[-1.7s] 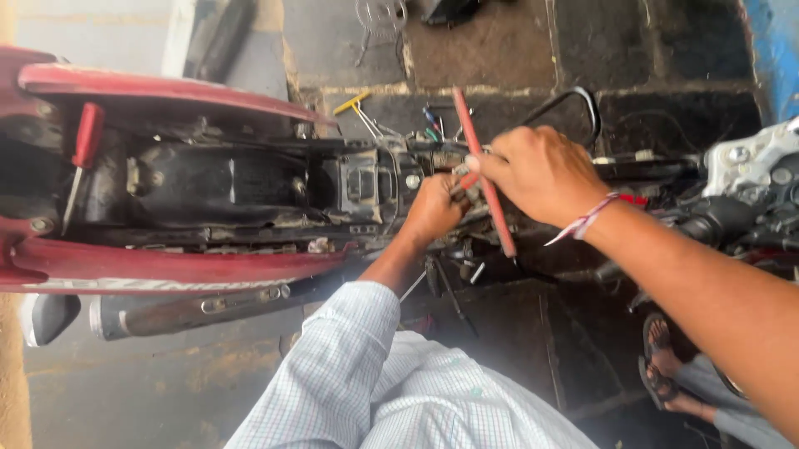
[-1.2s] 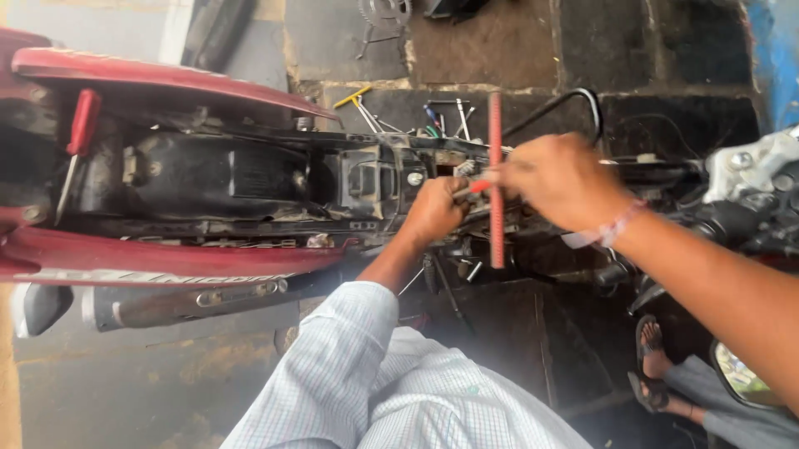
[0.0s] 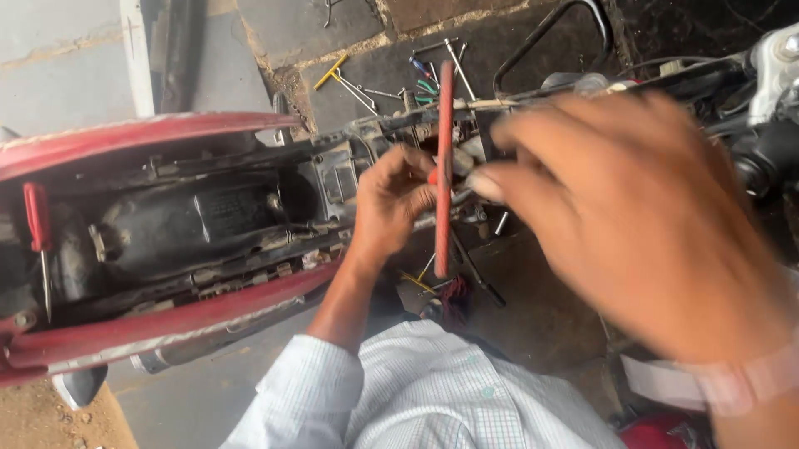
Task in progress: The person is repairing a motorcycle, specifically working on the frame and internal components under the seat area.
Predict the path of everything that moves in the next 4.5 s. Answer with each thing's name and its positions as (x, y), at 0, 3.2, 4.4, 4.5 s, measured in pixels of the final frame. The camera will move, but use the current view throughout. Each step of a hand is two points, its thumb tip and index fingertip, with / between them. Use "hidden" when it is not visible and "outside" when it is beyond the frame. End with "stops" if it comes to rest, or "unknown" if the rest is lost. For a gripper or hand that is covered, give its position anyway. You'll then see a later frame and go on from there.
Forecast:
red T-handle socket wrench: (439, 177) (553, 166) (452, 79) (458, 80)
left hand: (447, 193)/(434, 178) (437, 199)/(444, 160) (435, 200)/(446, 194) (436, 199)/(446, 193)
right hand: (487, 184)/(514, 147) (501, 246)/(494, 244) (469, 180)/(454, 182) (470, 183)/(455, 184)

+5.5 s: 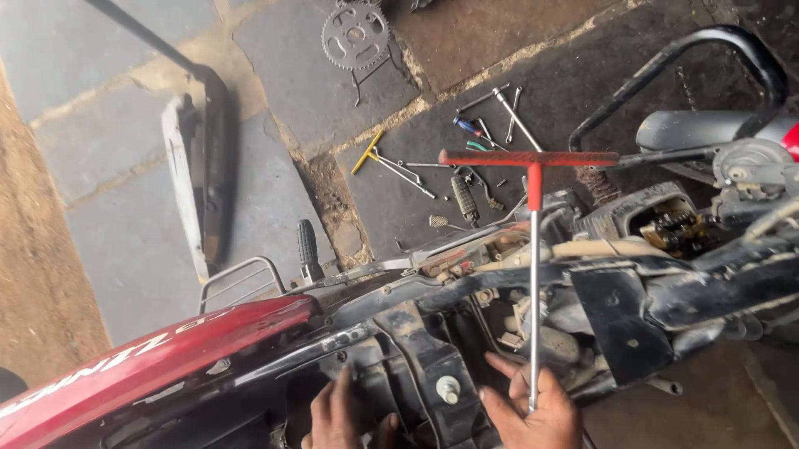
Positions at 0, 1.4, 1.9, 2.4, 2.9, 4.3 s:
red T-handle socket wrench: (534, 193) (547, 239) (551, 220) (556, 193) (565, 151) (622, 405)
right hand: (490, 396)/(517, 401) (519, 412)/(543, 422) unknown

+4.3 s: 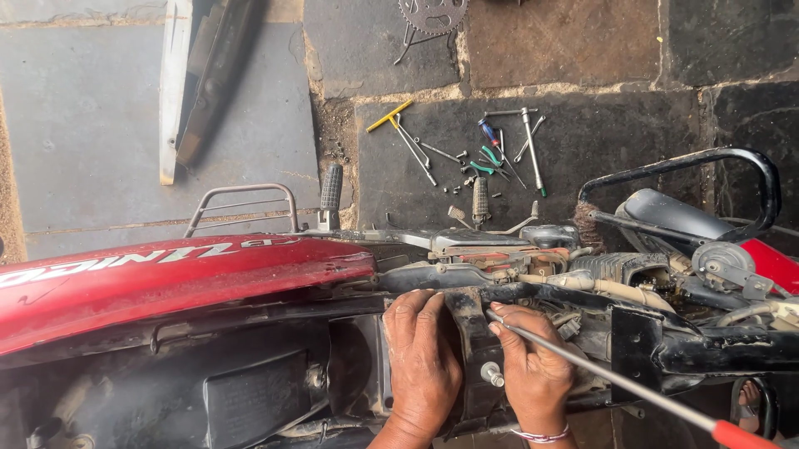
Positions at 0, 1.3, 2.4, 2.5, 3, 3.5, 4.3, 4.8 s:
red T-handle socket wrench: (712, 427) (625, 372) (583, 342) (589, 337) (592, 336) (598, 327) (572, 356) (557, 380)
left hand: (436, 330)/(439, 295) (513, 336)/(508, 326) (518, 330)/(505, 313) (520, 332)/(507, 315) (520, 331)/(505, 316) (518, 325)/(502, 308) (525, 332)/(510, 305) (507, 323)/(512, 302)
right hand: (495, 324)/(505, 316) outside outside outside outside outside outside outside

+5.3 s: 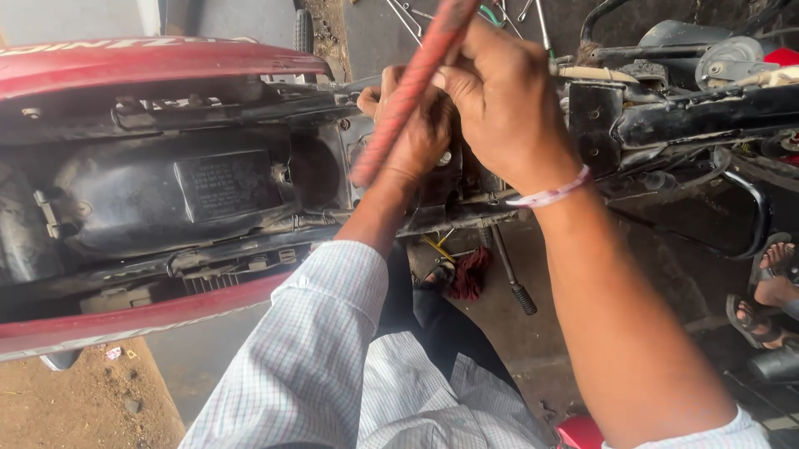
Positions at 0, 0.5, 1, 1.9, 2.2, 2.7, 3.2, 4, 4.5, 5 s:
red T-handle socket wrench: (422, 72) (533, 55) (728, 160) (636, 234) (620, 237) (629, 182) (567, 226) (530, 189) (514, 190) (519, 206)
left hand: (453, 99)/(454, 65) (436, 99)/(445, 81) (425, 105)/(440, 79) (451, 262)/(445, 214) (442, 262)/(446, 215) (437, 266)/(445, 218) (433, 258)/(433, 219) (592, 210)/(539, 216) (557, 189)/(538, 194) (548, 190)/(544, 181)
right hand: (440, 58)/(443, 49) (486, 54)/(487, 52) (686, 141)/(684, 145) (614, 218)/(612, 218) (571, 222)/(568, 212) (529, 183)/(532, 176) (483, 202)/(483, 193) (507, 182)/(503, 184) (548, 264)/(555, 243) (522, 246)/(526, 231)

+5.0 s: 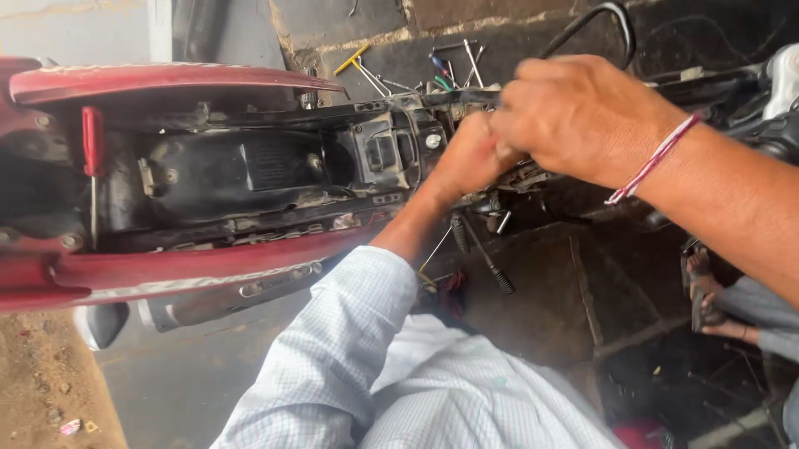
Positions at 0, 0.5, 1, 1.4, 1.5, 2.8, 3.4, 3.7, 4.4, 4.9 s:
red T-handle socket wrench: (506, 140) (516, 145) (513, 140) (526, 145) (523, 140) (514, 129) (531, 133) (526, 139) (548, 134) (535, 135)
left hand: (518, 145)/(515, 142) (541, 158)/(537, 156) (530, 158)/(528, 157) (540, 163)/(521, 169) (541, 160)/(521, 169) (522, 153)/(522, 152) (541, 157)/(531, 151) (539, 162)/(524, 161) (549, 140)/(534, 153) (537, 159)/(554, 141)
right hand: (515, 136)/(516, 127) (537, 119)/(549, 106) (536, 121)/(541, 106) (541, 138)/(569, 119) (535, 135)/(569, 138) (536, 117)/(554, 118) (537, 193)/(530, 190) (511, 104)/(518, 83) (557, 130)/(574, 115) (572, 116)/(552, 100)

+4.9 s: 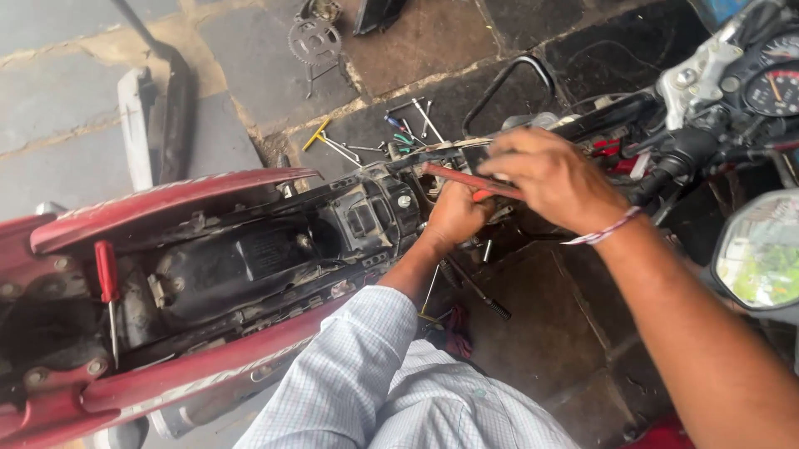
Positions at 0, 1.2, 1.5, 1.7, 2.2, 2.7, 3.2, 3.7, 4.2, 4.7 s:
left hand: (490, 203)/(500, 186) (496, 208)/(497, 200) (500, 208)/(492, 209) (499, 206)/(498, 201) (497, 202)/(496, 195) (483, 202)/(484, 198) (487, 206)/(492, 192) (474, 213)/(482, 203) (478, 216)/(478, 204) (489, 203)/(490, 196)
right hand: (503, 179)/(484, 171) (483, 192)/(502, 189) (498, 198)/(499, 175) (493, 183)/(511, 178) (484, 189)/(503, 181) (479, 191)/(486, 167) (475, 192)/(489, 178) (482, 193)/(502, 184) (481, 181)/(500, 179) (479, 175)/(506, 181)

